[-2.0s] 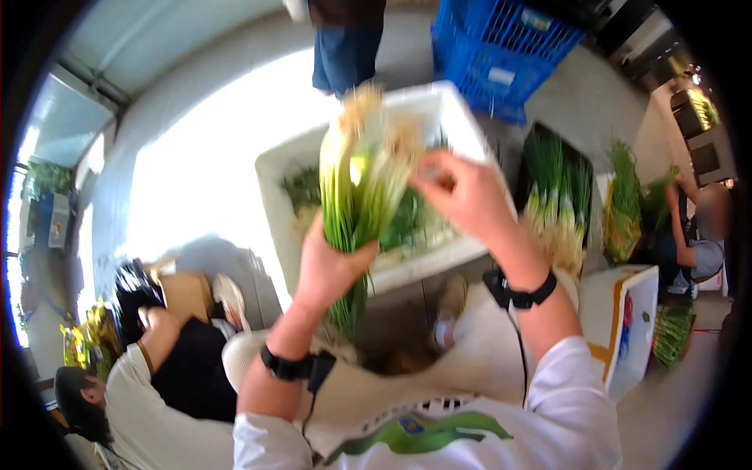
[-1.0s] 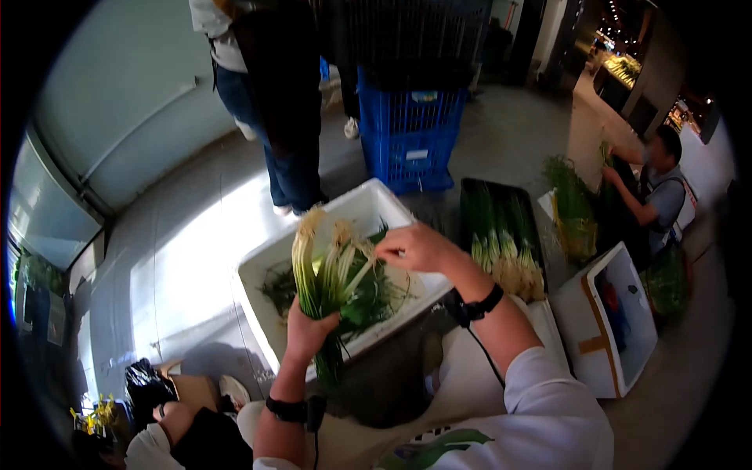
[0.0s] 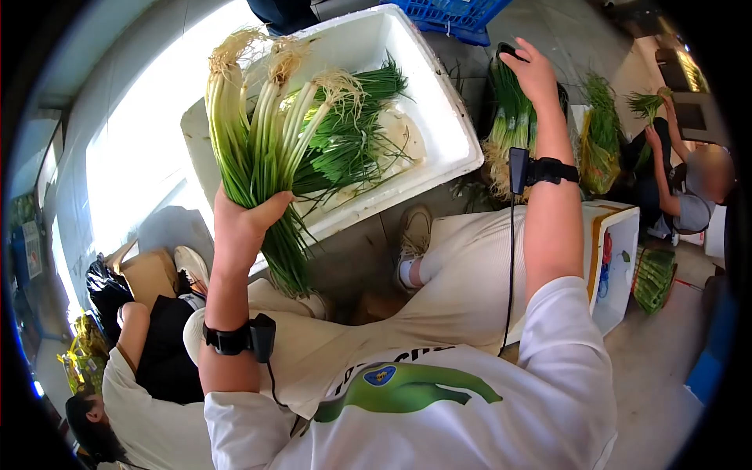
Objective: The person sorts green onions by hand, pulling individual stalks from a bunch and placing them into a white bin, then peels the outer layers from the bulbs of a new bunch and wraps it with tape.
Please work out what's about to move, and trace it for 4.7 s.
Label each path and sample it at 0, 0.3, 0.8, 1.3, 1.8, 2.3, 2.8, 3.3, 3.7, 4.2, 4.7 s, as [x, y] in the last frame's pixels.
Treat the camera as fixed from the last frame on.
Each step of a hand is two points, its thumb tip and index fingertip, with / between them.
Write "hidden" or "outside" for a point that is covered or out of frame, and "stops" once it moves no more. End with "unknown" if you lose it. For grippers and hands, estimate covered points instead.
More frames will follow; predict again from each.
bunch of green onions: [257, 176] [255, 176] [230, 186] [222, 183] [247, 173] [254, 173] [256, 178] [252, 166] [273, 157] [281, 168] [282, 178]
left hand: [285, 190]/[278, 173] [284, 192]/[274, 169] [261, 198]/[252, 175] [256, 194]/[246, 169] [286, 194]/[268, 156] [295, 195]/[259, 148] [310, 200]/[251, 152] [287, 192]/[251, 154] [291, 194]/[246, 145] [291, 196]/[255, 150] [255, 169]/[254, 158]
right hand: [503, 49]/[515, 38] [502, 42]/[505, 32] [481, 52]/[485, 52] [380, 66]/[388, 61] [270, 130]/[278, 141] [282, 114]/[287, 119] [263, 142]/[283, 132] [260, 161]/[272, 123] [260, 157]/[256, 137] [275, 140]/[263, 125] [275, 160]/[257, 129]

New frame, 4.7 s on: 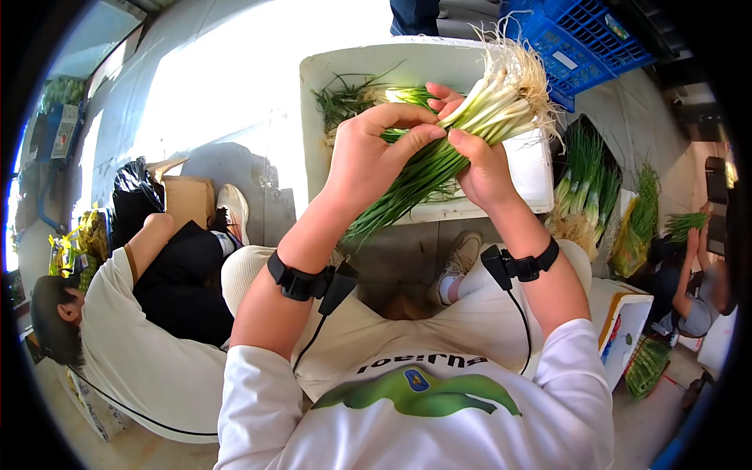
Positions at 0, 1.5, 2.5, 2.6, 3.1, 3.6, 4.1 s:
torn green onion leaf: hidden hidden [323, 90] [375, 84] hidden hidden hidden
left hand: [432, 127]/[426, 119] [408, 130]/[408, 124] [300, 74]/[324, 71] [354, 87]/[374, 94] [419, 128]/[403, 120] [433, 138]/[425, 123] [437, 134]/[435, 124]
right hand: [452, 129]/[439, 97] [458, 137]/[437, 98] [459, 129]/[447, 106] stops

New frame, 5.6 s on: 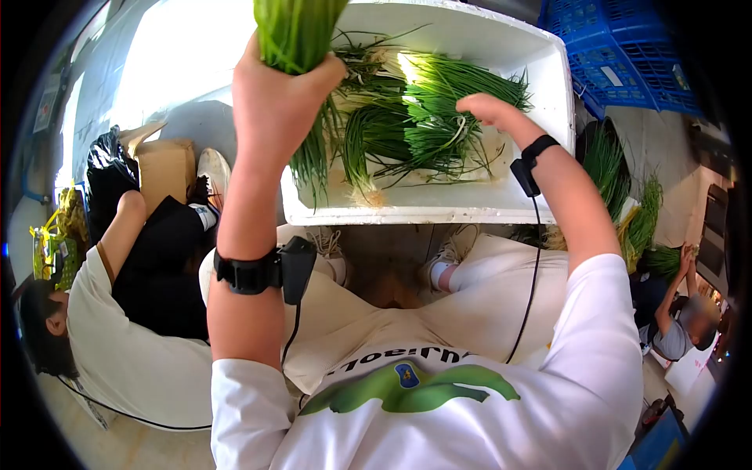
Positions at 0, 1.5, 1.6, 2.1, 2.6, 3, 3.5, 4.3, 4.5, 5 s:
bunch of green onions: [296, 41] [367, 65] [379, 74] [433, 113] [424, 111] [429, 117] [448, 122] [475, 143] [476, 147] [481, 174]
single green onion stalk: [452, 137] [560, 107] [567, 121] [504, 180] [489, 188] [489, 162] hidden hidden hidden hidden
left hand: [333, 57]/[310, 46] [399, 103]/[381, 64] [411, 116]/[392, 74] [442, 162]/[426, 93] [432, 177]/[422, 98] [439, 171]/[438, 95] [444, 167]/[436, 83] [439, 248]/[425, 99] [445, 210]/[416, 45] [469, 236]/[474, 141]
right hand: [454, 104]/[455, 106] [593, 100]/[596, 76] [591, 117]/[582, 94] [562, 130]/[552, 121] [531, 133]/[523, 114] [544, 98]/[526, 83] [536, 96]/[503, 37] [480, 109]/[489, 62] [476, 115]/[483, 76] [494, 168]/[505, 108]

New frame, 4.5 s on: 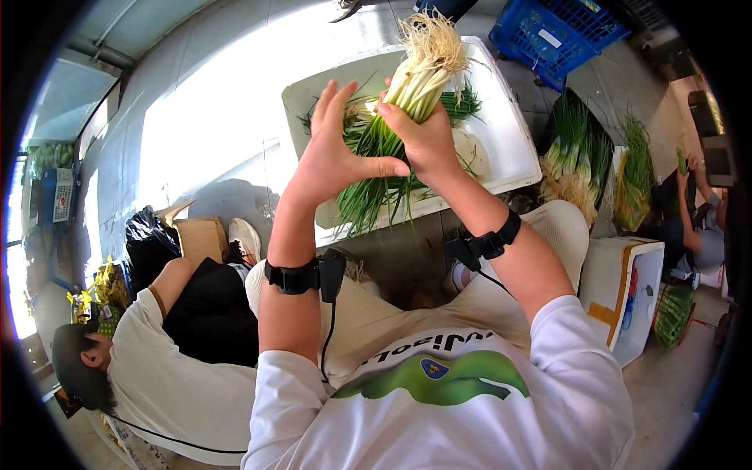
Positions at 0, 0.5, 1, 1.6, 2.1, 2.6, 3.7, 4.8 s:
bunch of green onions: [399, 121] [411, 136] [416, 140] [403, 130] [416, 141] stops
left hand: [401, 168]/[348, 83] [426, 181]/[409, 125] [426, 172]/[409, 145] [414, 152]/[396, 133] [416, 164]/[401, 133] [417, 167]/[402, 124] [410, 159]/[398, 130] [424, 167]/[406, 150]
right hand: [385, 101]/[388, 82] [405, 121]/[402, 92] [421, 136]/[398, 97] [446, 170]/[461, 146] [460, 121]/[451, 106] [467, 113]/[470, 102] [543, 106]/[541, 86] [510, 326]/[514, 330]

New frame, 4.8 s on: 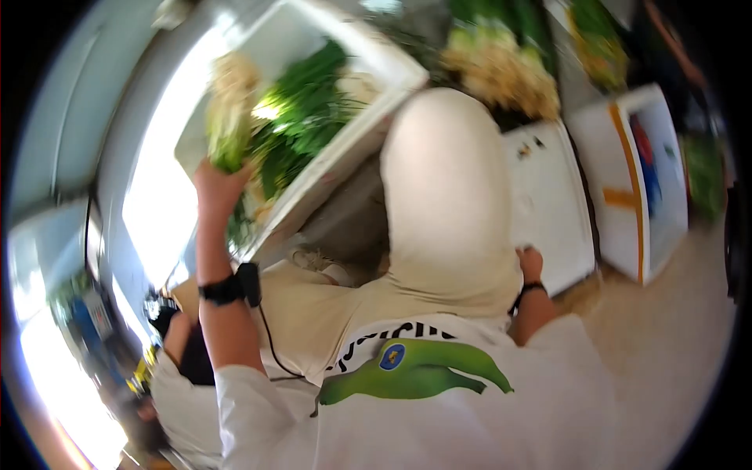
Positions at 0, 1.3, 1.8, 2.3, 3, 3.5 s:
bunch of green onions: [228, 147] [165, 198] [172, 202] [175, 197] [169, 193] [170, 192]
roll of clear tape: hidden [166, 179] [186, 181] [190, 178] [188, 169] [189, 168]
left hand: [249, 161]/[233, 157] [176, 195]/[180, 181] [178, 196]/[194, 181] [180, 192]/[199, 168] [175, 183]/[188, 173] [167, 189]/[190, 165]
right hand: [514, 247]/[523, 249] [170, 171]/[168, 172] [192, 183]/[186, 178] [202, 172]/[195, 138] [201, 175]/[202, 170] [224, 202]/[217, 195]

